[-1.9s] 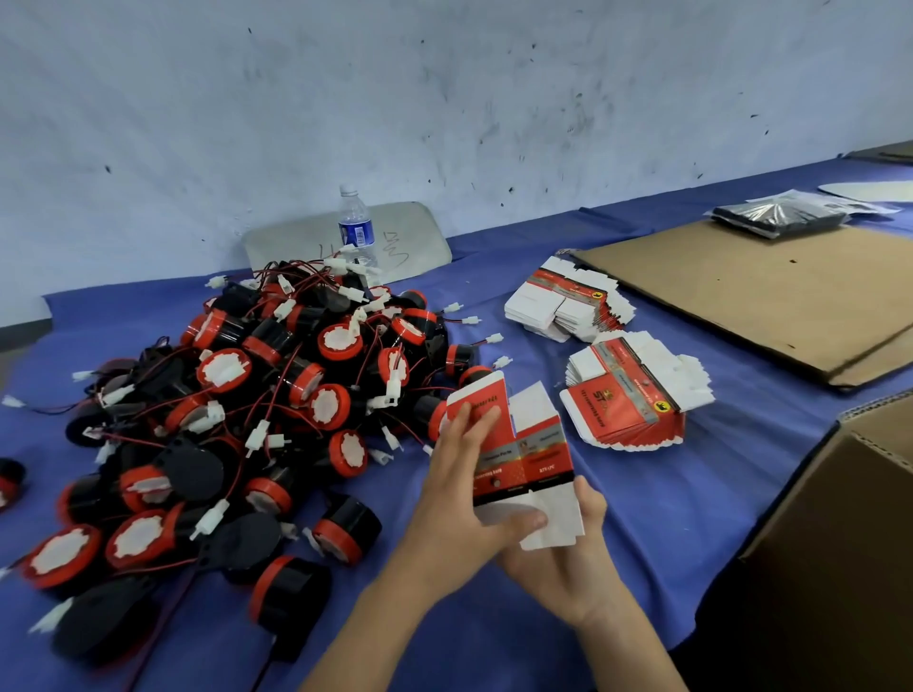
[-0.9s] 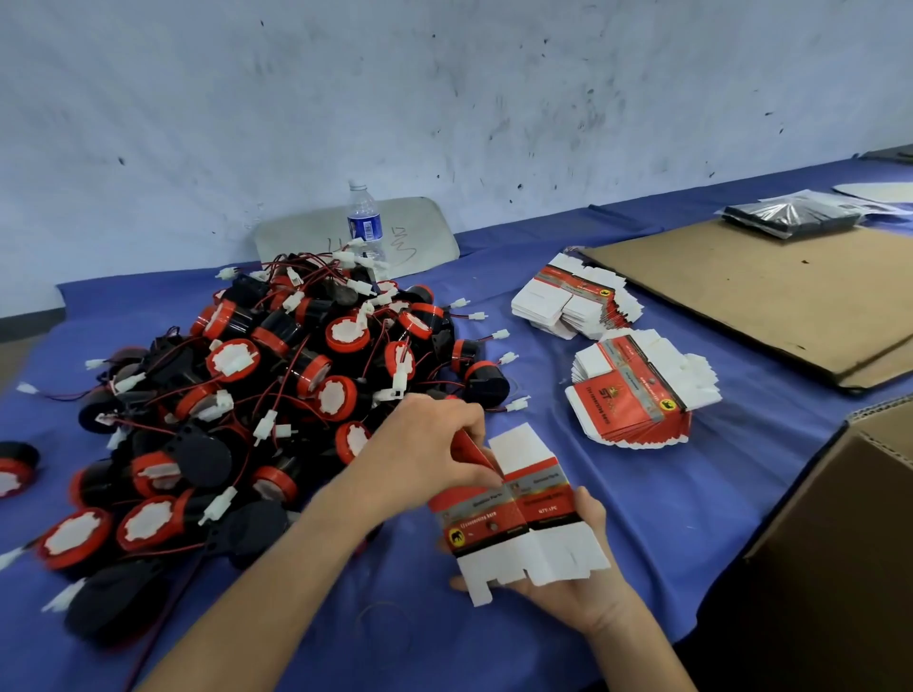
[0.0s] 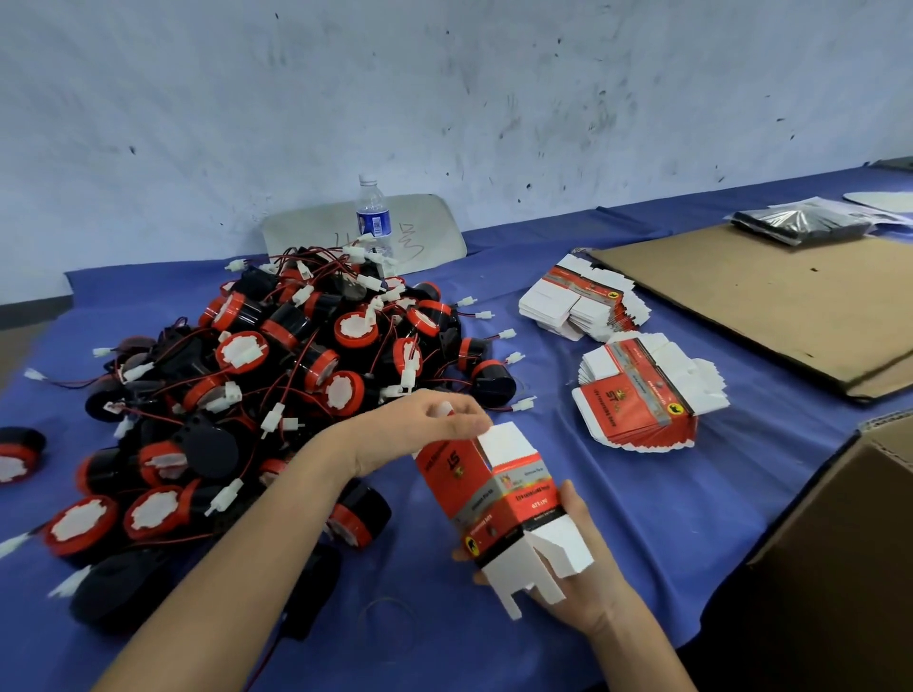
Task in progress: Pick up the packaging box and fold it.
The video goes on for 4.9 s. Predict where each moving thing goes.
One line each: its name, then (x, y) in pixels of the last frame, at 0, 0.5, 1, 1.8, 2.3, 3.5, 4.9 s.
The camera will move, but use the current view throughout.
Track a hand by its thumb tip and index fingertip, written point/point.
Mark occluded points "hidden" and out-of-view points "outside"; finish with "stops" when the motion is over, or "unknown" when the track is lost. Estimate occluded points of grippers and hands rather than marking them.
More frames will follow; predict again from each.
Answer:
red and white packaging box: (496, 507) (489, 458) (491, 465) (460, 458) (519, 431) (492, 460) (480, 507)
left hand: (498, 419)/(494, 436) (488, 470)/(491, 443) (491, 462)/(493, 443) (416, 412)/(482, 423) (436, 449)/(447, 461) (456, 455)/(472, 406) (489, 447)/(485, 430)
right hand: (558, 491)/(471, 487) (510, 467)/(533, 411) (521, 461)/(529, 432) (527, 493)/(520, 425) (525, 469)/(531, 422) (506, 440)/(503, 402) (500, 480)/(481, 437)

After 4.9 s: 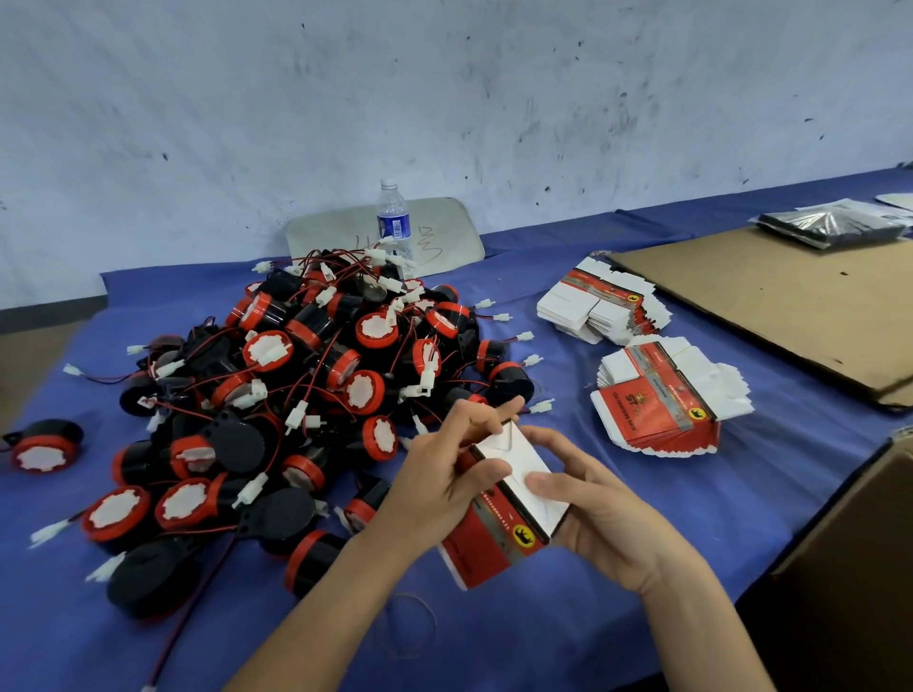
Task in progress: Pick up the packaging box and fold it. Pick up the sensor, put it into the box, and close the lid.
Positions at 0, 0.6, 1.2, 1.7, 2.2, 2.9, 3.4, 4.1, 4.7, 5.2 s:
red and white packaging box: (499, 507) (509, 489) (525, 498) (503, 499) (528, 459) (527, 486) (527, 486) (533, 500) (532, 475) (536, 476)
black and red round sensor with wire: (367, 507) (367, 507) (367, 507) (367, 507) (389, 504) (401, 414) (471, 407) (511, 449) (514, 473) (512, 468)
left hand: (510, 447)/(504, 431) (551, 555)/(478, 400) (559, 569)/(512, 403) (537, 560)/(475, 409) (413, 507)/(403, 444) (337, 401)/(432, 394) (486, 415)/(481, 384) (546, 513)/(478, 400) (549, 519)/(517, 425) (520, 496)/(523, 466)
right hand: (519, 481)/(500, 438) (502, 486)/(502, 445) (522, 496)/(496, 449) (511, 498)/(499, 422) (505, 503)/(454, 443) (523, 433)/(518, 421) (494, 467)/(475, 409) (511, 473)/(515, 414) (522, 484)/(503, 439) (553, 465)/(514, 471)

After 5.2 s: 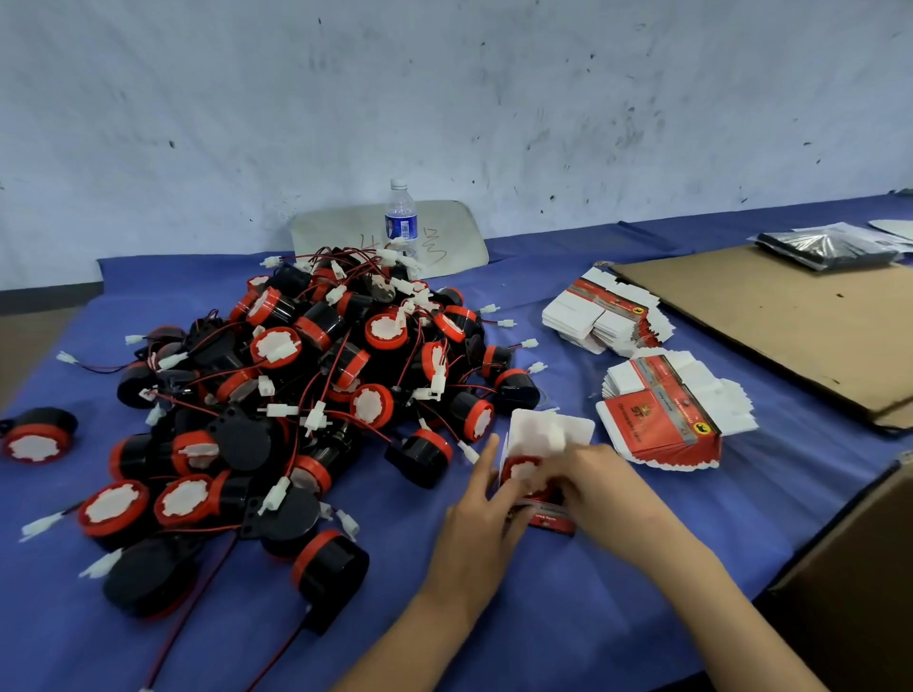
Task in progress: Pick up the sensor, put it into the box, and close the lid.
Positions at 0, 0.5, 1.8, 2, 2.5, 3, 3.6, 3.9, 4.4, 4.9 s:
left hand: (527, 504)/(530, 474) (549, 509)/(537, 493) (531, 534)/(559, 493) (543, 530)/(559, 496) (560, 491)/(558, 500) (557, 486)/(558, 457) (558, 522)/(562, 495) (552, 500)/(557, 491) (552, 502)/(558, 498) (507, 479)/(506, 474)
right hand: (562, 474)/(522, 479) (576, 446)/(582, 412) (557, 518)/(558, 511) (571, 516)/(579, 488) (568, 516)/(569, 512) (579, 506)/(573, 479) (589, 483)/(585, 484) (592, 398)/(545, 413) (547, 469)/(536, 447) (537, 492)/(530, 462)

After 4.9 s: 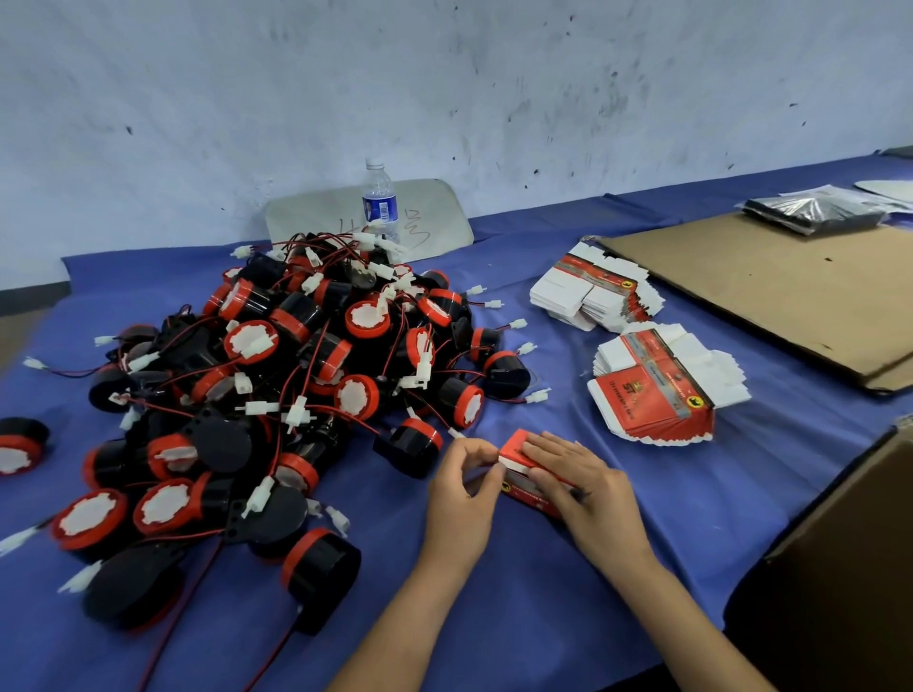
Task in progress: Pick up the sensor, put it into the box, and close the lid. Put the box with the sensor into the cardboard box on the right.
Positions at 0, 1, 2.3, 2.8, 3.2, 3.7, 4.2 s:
red and white packaging box: (531, 474) (539, 479) (534, 508) hidden hidden hidden hidden
left hand: (499, 465)/(498, 459) (497, 465)/(517, 458) (563, 526)/(532, 484) (499, 467)/(490, 445) (486, 466)/(496, 449) (485, 465)/(499, 453) (489, 465)/(503, 457)
right hand: (530, 476)/(522, 446) (575, 500)/(519, 462) (583, 449)/(556, 490) unknown

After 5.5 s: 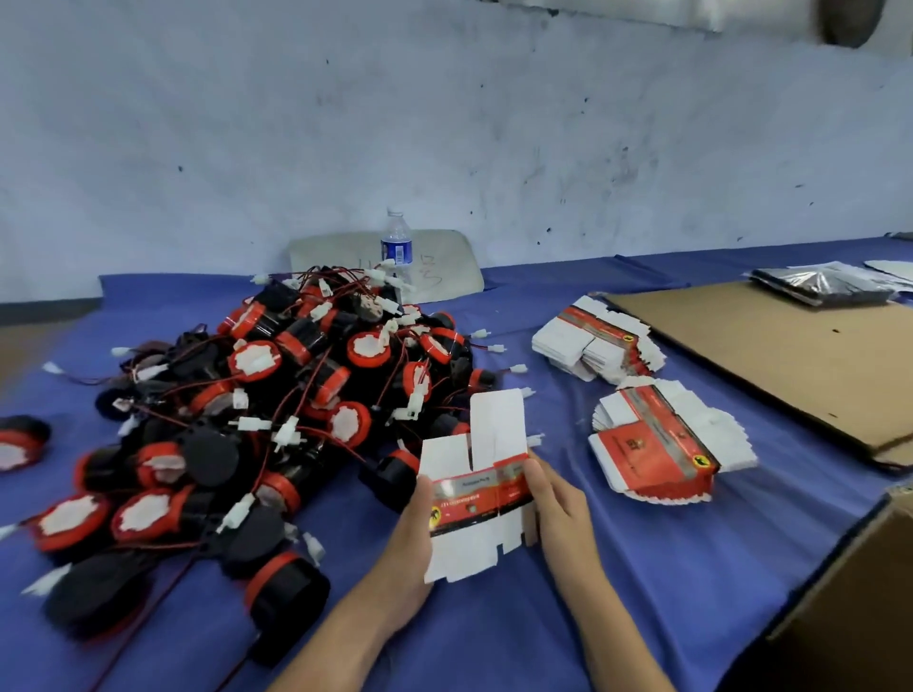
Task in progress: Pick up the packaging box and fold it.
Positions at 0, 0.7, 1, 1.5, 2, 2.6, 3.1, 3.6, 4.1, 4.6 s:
red and white packaging box: (479, 494) (516, 485) (519, 482) (499, 484) (492, 497) (462, 486) (496, 481) (476, 491) (489, 493) (489, 495)
left hand: (431, 478)/(484, 481) (543, 569)/(481, 443) (536, 561)/(497, 458) (516, 529)/(466, 442) (480, 485)/(414, 421) (421, 444)/(450, 436) (436, 462)/(475, 438) (460, 485)/(462, 442) (458, 482)/(458, 433) (478, 498)/(482, 481)
right hand: (516, 460)/(495, 460) (509, 489)/(540, 460) (513, 489)/(534, 470) (512, 495)/(502, 457) (550, 453)/(500, 442) (503, 509)/(499, 434) (519, 488)/(529, 440) (517, 485)/(515, 447) (506, 485)/(495, 458) (515, 492)/(495, 454)

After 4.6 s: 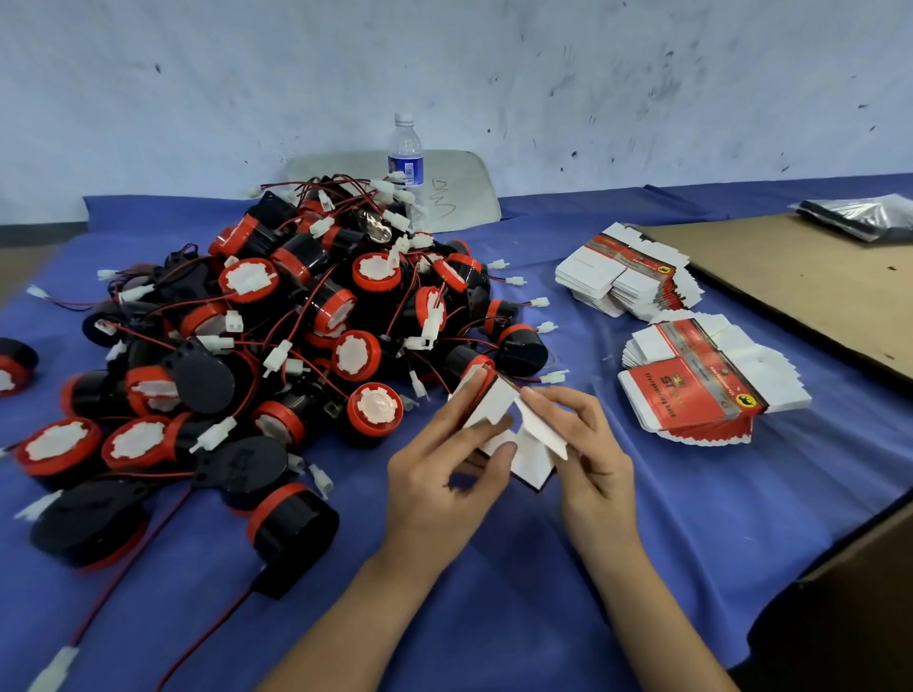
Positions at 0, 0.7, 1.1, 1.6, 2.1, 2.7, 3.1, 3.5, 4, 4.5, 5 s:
left hand: (505, 434)/(508, 416) (509, 431)/(510, 393) (496, 425)/(509, 397) (494, 422)/(506, 426) (480, 415)/(503, 378) (537, 452)/(515, 386) (546, 468)/(521, 384) (544, 471)/(501, 382) (546, 474)/(487, 370) (534, 471)/(475, 357) (557, 479)/(479, 349)
right hand: (544, 429)/(525, 386) (555, 425)/(545, 373) (559, 416)/(553, 366) (551, 424)/(531, 377) (545, 421)/(538, 374) (542, 447)/(527, 382) (548, 415)/(554, 366) (558, 425)/(521, 383) (496, 435)/(519, 385) (488, 415)/(485, 348) (539, 447)/(492, 369)

